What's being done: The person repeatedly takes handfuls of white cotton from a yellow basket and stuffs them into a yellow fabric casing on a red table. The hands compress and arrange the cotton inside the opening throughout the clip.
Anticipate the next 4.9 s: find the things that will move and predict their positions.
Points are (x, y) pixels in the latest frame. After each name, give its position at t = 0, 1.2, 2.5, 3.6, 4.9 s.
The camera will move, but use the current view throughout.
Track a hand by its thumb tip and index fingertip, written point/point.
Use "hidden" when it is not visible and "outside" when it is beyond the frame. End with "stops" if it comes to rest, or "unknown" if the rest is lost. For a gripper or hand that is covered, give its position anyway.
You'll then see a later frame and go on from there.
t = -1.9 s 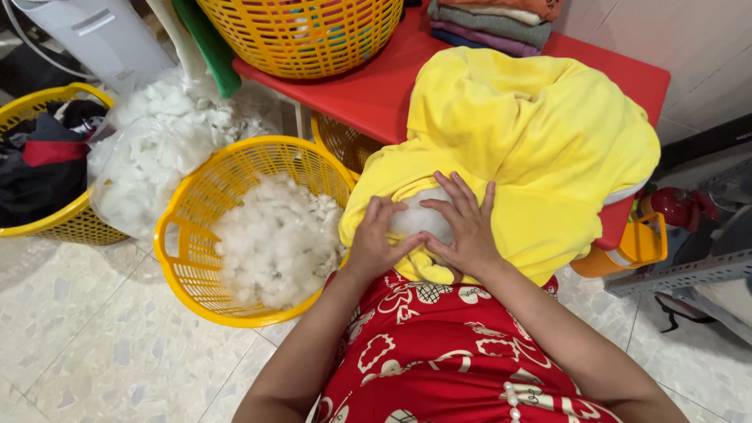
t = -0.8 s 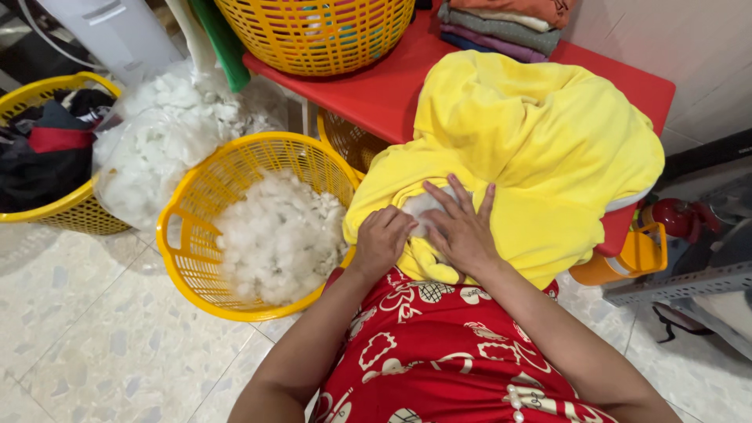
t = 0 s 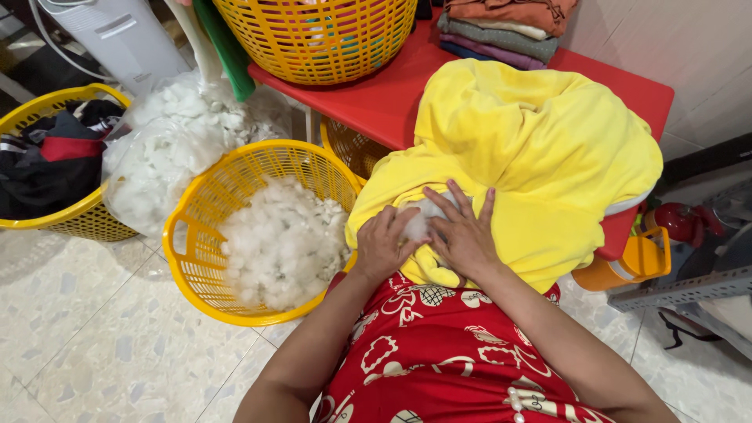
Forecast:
yellow plush fabric casing: (511, 167) (518, 163) (519, 165) (523, 161) (534, 173)
white cotton tuft: (407, 223) (345, 205) (379, 236) (267, 231) hidden
white cotton stuffing wad: (425, 216) (448, 214) (431, 211) (448, 210) (448, 211)
left hand: (424, 240)/(415, 210) (322, 193)/(328, 189) (385, 224)/(381, 225) (285, 225)/(246, 217) (384, 213)/(390, 213)
right hand: (427, 236)/(429, 230) (389, 235)/(380, 232) (399, 255)/(389, 210) (409, 249)/(400, 211) (412, 237)/(411, 229)

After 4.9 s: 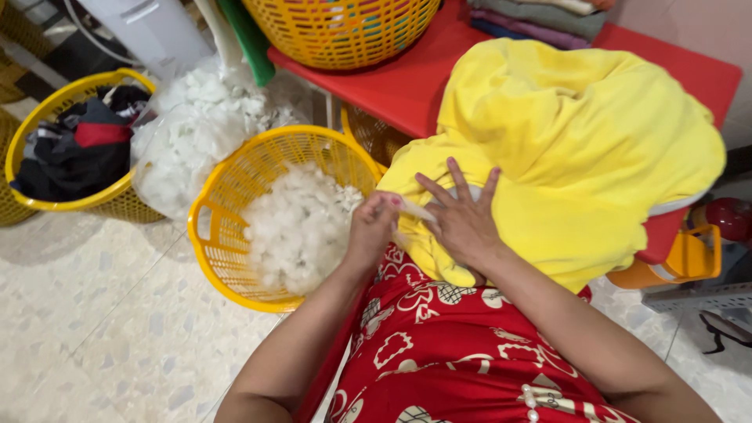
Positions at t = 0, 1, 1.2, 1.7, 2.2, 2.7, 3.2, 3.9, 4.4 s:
yellow plush fabric casing: (558, 159) (500, 155) (500, 155) (484, 140) (489, 143) (525, 131) (541, 149) (539, 152) (532, 149)
white cotton stuffing wad: (464, 200) (452, 212) (452, 212) (452, 212) (452, 212) (452, 212) (459, 204) (459, 205) (455, 209)
left hand: (397, 202)/(403, 202) (294, 244)/(253, 247) (288, 234)/(260, 246) (347, 191)/(330, 180) (285, 234)/(265, 226) (383, 197)/(369, 166) (464, 226)/(439, 174) (457, 229)/(435, 182) (445, 225)/(430, 183)
right hand: (425, 227)/(425, 218) (476, 198)/(487, 164) (467, 217)/(475, 187) (463, 210)/(470, 188) (470, 210)/(478, 182) (462, 214)/(475, 168) (465, 220)/(473, 176) (460, 210)/(454, 195) (441, 248)/(434, 241)

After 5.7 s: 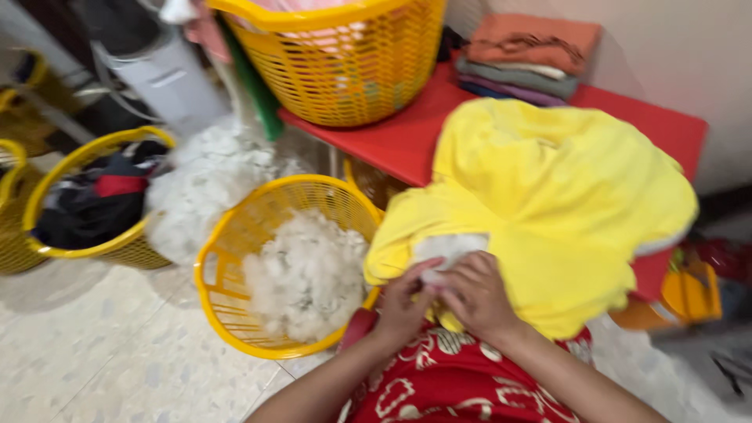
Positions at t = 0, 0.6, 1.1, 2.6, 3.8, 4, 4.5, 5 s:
white cotton tuft: (432, 278) (370, 277) (406, 271) (370, 256) hidden hidden hidden hidden
left hand: (435, 285)/(441, 258) (374, 280)/(381, 267) (436, 286)/(411, 245) (375, 255)/(381, 241) (438, 260)/(426, 228) (460, 266)/(450, 245) (398, 230)/(398, 229) (382, 226)/(385, 226)
right hand: (437, 289)/(436, 278) (446, 275)/(449, 245) (427, 268)/(428, 264) (381, 259)/(370, 237) (480, 254)/(482, 223) (467, 272)/(468, 234) (456, 280)/(459, 249) (437, 279)/(434, 245)

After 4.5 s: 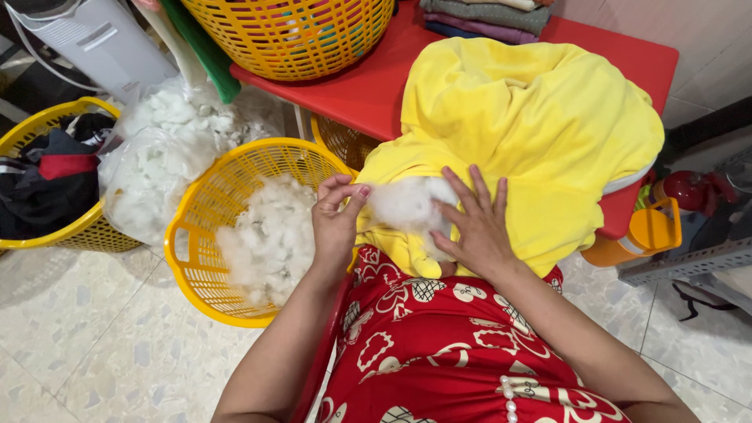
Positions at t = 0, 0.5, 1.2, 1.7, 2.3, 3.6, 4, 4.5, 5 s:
white cotton tuft: (374, 197) (357, 194) (397, 222) (362, 204) (385, 211) (384, 218) (396, 219) (391, 216) (285, 211)
left hand: (369, 192)/(369, 191) (349, 189)/(352, 188) (413, 226)/(408, 218) (373, 196)/(376, 193) (392, 208)/(395, 205) (407, 225)/(392, 212) (410, 221)/(400, 210) (399, 209)/(397, 207) (291, 200)/(296, 211)
right hand: (432, 238)/(433, 207) (414, 239)/(408, 205) (415, 244)/(408, 212) (423, 239)/(416, 210) (426, 235)/(428, 229) (416, 237)/(412, 191) (415, 242)/(403, 195) (406, 232)/(398, 202) (418, 232)/(416, 218)

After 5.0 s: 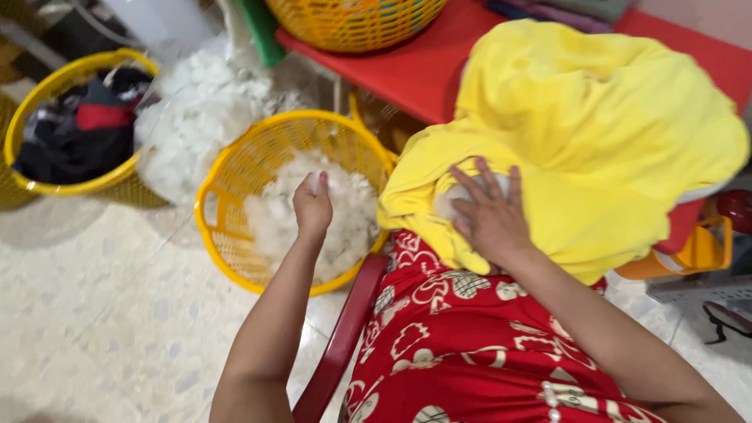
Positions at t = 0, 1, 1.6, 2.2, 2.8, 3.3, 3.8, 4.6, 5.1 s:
yellow plush fabric casing: (570, 143) (575, 146) (579, 148) (584, 153) (571, 153) (571, 153) (583, 151) (573, 155) (570, 150)
white cotton tuft: hidden hidden hidden hidden (467, 204) (450, 198) (444, 173) (425, 178) (437, 189)
white cotton stuffing wad: (458, 197) (466, 199) (477, 196) (473, 196) (479, 206) (486, 203) (484, 205) (475, 198) (480, 194)
left hand: (323, 173)/(326, 184) (400, 199)/(395, 170) (476, 204)/(473, 194) (459, 201)/(452, 193) (453, 219)/(454, 201) (457, 213)/(451, 187) (436, 180)/(441, 151) (426, 188)/(428, 171) (436, 196)/(444, 180)
right hand: (453, 223)/(451, 207) (473, 232)/(492, 171) (481, 232)/(506, 172) (460, 227)/(469, 176) (490, 208)/(484, 197) (528, 196)/(529, 183) (479, 204)/(482, 164) (473, 220)/(475, 199) (466, 222)/(464, 214)

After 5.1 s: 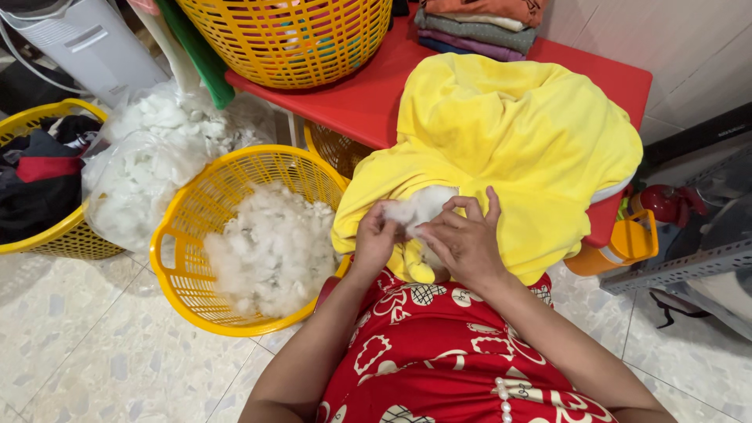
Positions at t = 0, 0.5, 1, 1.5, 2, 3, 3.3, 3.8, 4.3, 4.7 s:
white cotton tuft: (397, 213) (370, 195) (369, 201) (276, 207) hidden hidden hidden hidden hidden hidden
white cotton stuffing wad: (431, 211) (437, 216) (422, 220) (416, 221) (433, 214) (431, 213) (431, 216) (434, 224) (430, 221) (427, 219)
left hand: (397, 219)/(403, 204) (374, 204)/(374, 187) (376, 198)/(371, 183) (294, 205)/(270, 201) (418, 214)/(416, 200) (425, 226)/(420, 193) (409, 222)/(402, 195) (426, 205)/(421, 201) (411, 207)/(408, 201) (408, 212)/(405, 202)
right hand: (422, 238)/(419, 232) (480, 203)/(478, 194) (405, 233)/(400, 203) (415, 237)/(409, 200) (446, 217)/(449, 185) (420, 242)/(421, 236) (457, 201)/(460, 195) (443, 210)/(446, 206) (445, 212)/(447, 208) (444, 207)/(444, 197)

